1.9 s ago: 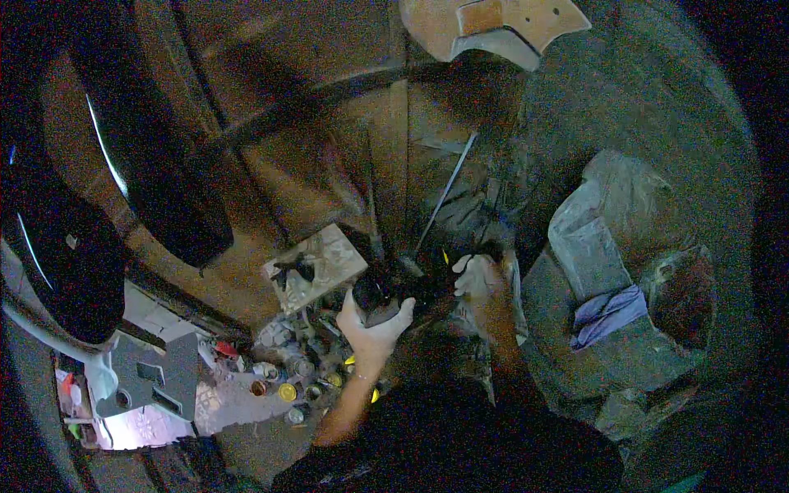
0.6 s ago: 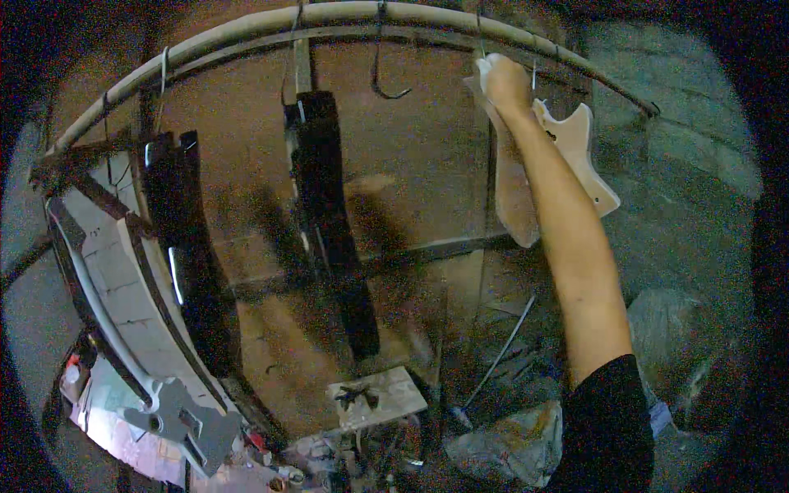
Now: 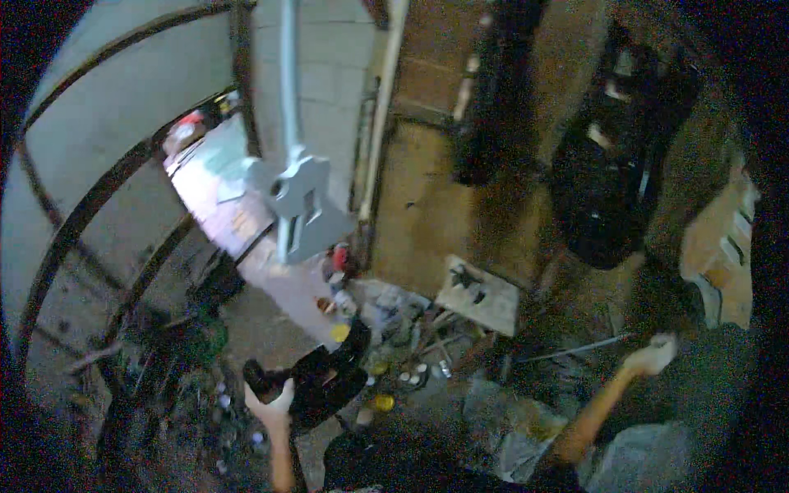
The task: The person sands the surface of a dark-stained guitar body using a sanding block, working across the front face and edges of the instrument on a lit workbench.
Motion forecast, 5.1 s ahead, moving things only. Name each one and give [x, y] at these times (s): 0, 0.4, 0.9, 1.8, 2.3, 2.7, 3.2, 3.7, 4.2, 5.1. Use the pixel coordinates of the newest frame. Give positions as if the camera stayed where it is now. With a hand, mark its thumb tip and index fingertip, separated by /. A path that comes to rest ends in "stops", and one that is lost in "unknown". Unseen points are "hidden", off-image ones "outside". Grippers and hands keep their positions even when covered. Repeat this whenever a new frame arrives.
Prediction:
dark-stained guitar body: [318, 380] [288, 403] [240, 406] [182, 307] [195, 239] [222, 235] [227, 225] [220, 200] [197, 163] [178, 112]
left hand: [283, 380]/[248, 372] [220, 416]/[195, 408] [156, 438]/[159, 427] [112, 330]/[125, 326] [147, 234]/[146, 241] [169, 225]/[169, 238] [185, 207]/[188, 217] [184, 188]/[190, 192] [162, 173]/[167, 180] [150, 119]/[156, 114]
right hand: [665, 340]/[660, 336] [401, 379]/[391, 378] [316, 392]/[317, 375] [253, 279]/[270, 282] [227, 236]/[225, 251] [254, 233]/[252, 248] [268, 226]/[266, 241] [256, 199]/[254, 213] [232, 144]/[230, 156] [209, 97]/[204, 105]

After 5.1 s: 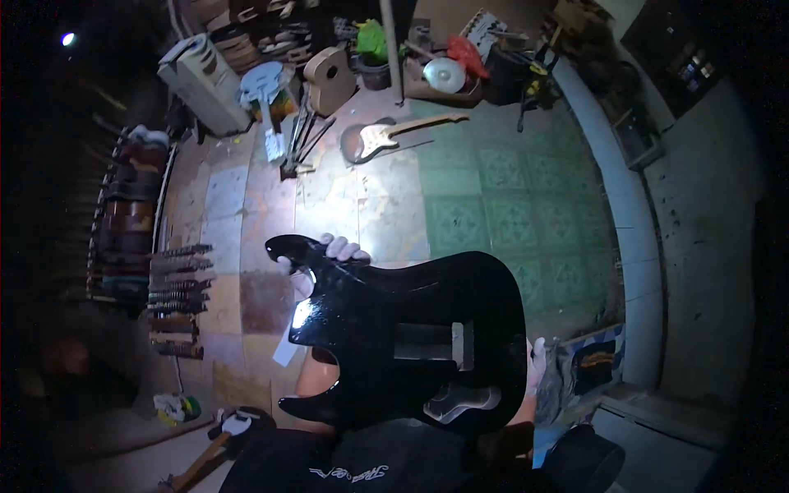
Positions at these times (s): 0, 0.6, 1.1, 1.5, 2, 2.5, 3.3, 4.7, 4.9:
dark-stained guitar body: [413, 339] [564, 186] [596, 125] [613, 115] [622, 101] [597, 60] [583, 15] outside outside
left hand: [281, 267]/[324, 241] [514, 81]/[548, 101] [542, 55]/[559, 69] [591, 58]/[596, 70] [602, 58]/[606, 64] [584, 32]/[589, 38] outside outside outside
right hand: [544, 340]/[515, 324] [618, 254]/[603, 246] [632, 160]/[626, 160] [637, 161]/[632, 161] [639, 133]/[634, 135] [617, 86]/[611, 90] [603, 38]/[597, 41] outside outside

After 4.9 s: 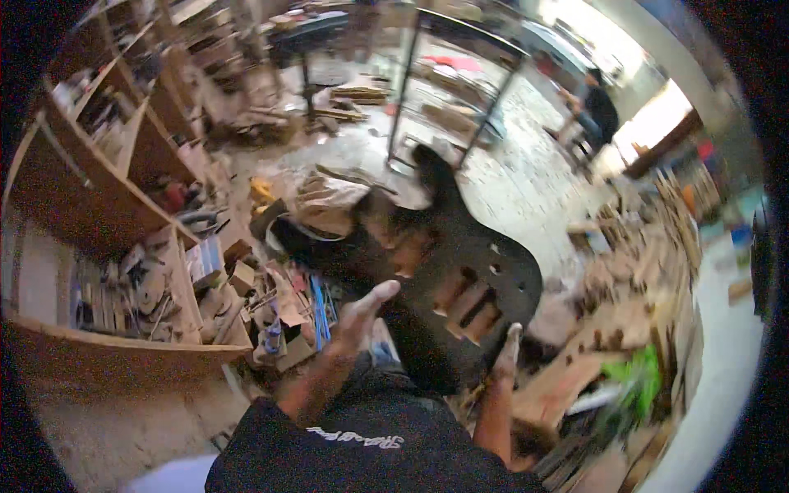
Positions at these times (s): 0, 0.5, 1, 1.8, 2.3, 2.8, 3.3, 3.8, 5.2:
dark-stained guitar body: [432, 281] [481, 150] [407, 115] [345, 132] [329, 135] [345, 133] [367, 134] [395, 147] [494, 182]
long red sandpaper strip: hidden [145, 63] [145, 63] [145, 63] [145, 63] [142, 45] [134, 58] [161, 45] [366, 191]
left hand: [395, 290]/[396, 284] [489, 156]/[472, 141] [429, 119]/[419, 122] [386, 138]/[357, 145] [353, 132]/[346, 141] [327, 136]/[322, 146] [337, 140]/[332, 152] [359, 150]/[352, 163] [493, 150]/[500, 156]
right hand: [519, 329]/[501, 316] [505, 168]/[484, 175] [456, 105]/[437, 116] [283, 76]/[282, 88] [180, 43]/[182, 46] [146, 44]/[138, 48] [136, 49]/[132, 51] [173, 37]/[167, 40] [324, 185]/[335, 198]

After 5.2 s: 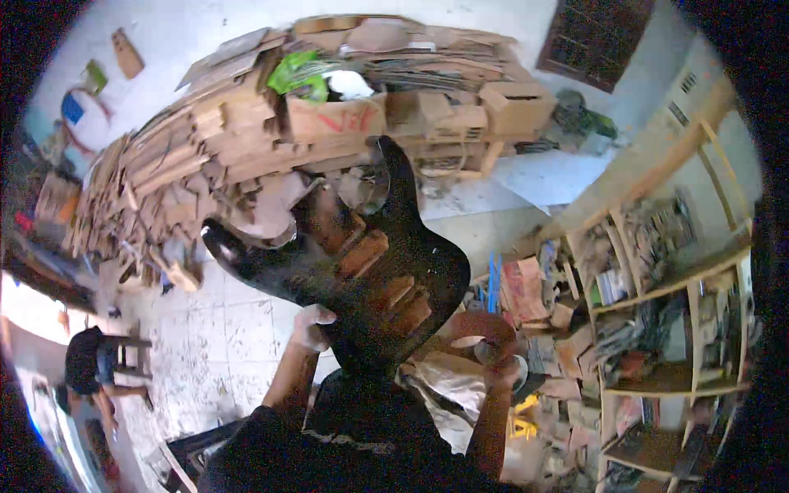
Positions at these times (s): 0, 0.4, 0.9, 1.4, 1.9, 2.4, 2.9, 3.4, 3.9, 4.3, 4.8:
dark-stained guitar body: [364, 271] [258, 246] [119, 259] [102, 326] [129, 419] [136, 456] [120, 488] outside hidden hidden hidden
long red sandpaper strip: [478, 335] [407, 299] [276, 333] [189, 350] [140, 356] hidden hidden hidden [96, 470] [93, 464] hidden
left hand: [330, 324]/[326, 312] [229, 308]/[238, 270] [111, 327]/[98, 299] [107, 373]/[97, 366] [145, 423]/[138, 421] [132, 463]/[130, 463] [119, 492]/outside unknown
right hand: [519, 346]/[509, 332] [431, 284]/[420, 276] [200, 180]/[189, 190] [128, 246]/[125, 261] [134, 348]/[140, 353] [118, 414]/[129, 426] [106, 457]/[114, 467] [100, 477]/[107, 485] [90, 467]/[96, 474] [87, 459]/[91, 461] unknown

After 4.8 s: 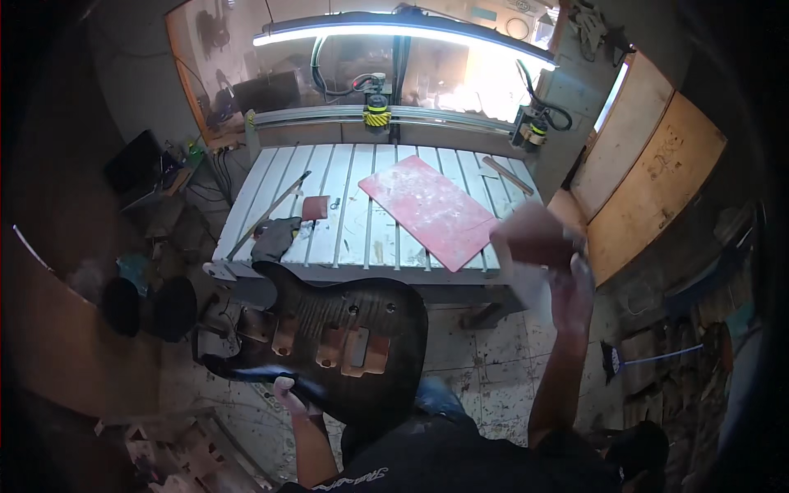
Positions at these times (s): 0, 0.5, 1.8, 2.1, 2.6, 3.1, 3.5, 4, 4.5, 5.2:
dark-stained guitar body: [330, 345] [305, 298] [427, 222] [424, 222] [425, 221] [402, 229] [399, 232] [402, 234] [395, 234] [418, 228]
long red sandpaper strip: [533, 246] [340, 131] [328, 174] stops
dusty pink foam mat: [429, 210] [429, 210] [429, 210] [429, 210] [421, 206] [411, 210] stops
left hand: [286, 384]/[294, 364] [279, 334]/[278, 323] [408, 205]/[394, 223] [413, 212]/[394, 217] [408, 241]/[390, 236] [379, 211]/[361, 207] [381, 210]/[360, 205] [374, 275]/[350, 277] [356, 275]/[346, 273] [367, 246]/[345, 249]
right hand: [573, 254]/[564, 236] [380, 127]/[370, 127] [471, 212]/[475, 220] [469, 221]/[478, 223] [462, 227]/[478, 228] [419, 273]/[428, 275] [412, 286]/[412, 287] [449, 231]/[449, 214] [434, 247]/[439, 230] [460, 236]/[467, 218]

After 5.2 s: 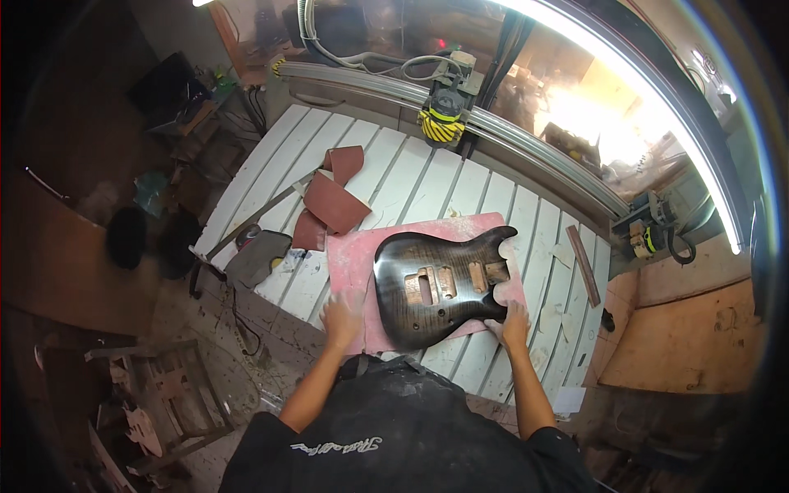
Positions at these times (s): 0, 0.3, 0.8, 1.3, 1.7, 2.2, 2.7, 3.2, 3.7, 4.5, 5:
long red sandpaper strip: [337, 197] [318, 194] [334, 260] [333, 265] [341, 261] [354, 264] [342, 276] [337, 270] [326, 275] [313, 262] [317, 250]
left hand: [362, 299]/[337, 287] [329, 207]/[322, 216] [328, 255]/[334, 243] [323, 274]/[314, 268] [346, 285]/[342, 270] [320, 289]/[324, 296] [311, 270]/[309, 254] [357, 312]/[354, 307] [351, 335]/[350, 329] [346, 321]/[344, 317] [348, 294]/[342, 290]
right hand: [483, 323]/[504, 301] [474, 305]/[494, 292] [381, 296]/[391, 277] [372, 305]/[370, 304] [400, 286]/[393, 279] [405, 294]/[400, 290] [385, 318]/[380, 314] [379, 314]/[381, 308] [360, 333]/[366, 327] [354, 311]/[355, 321] [354, 282]/[353, 289]

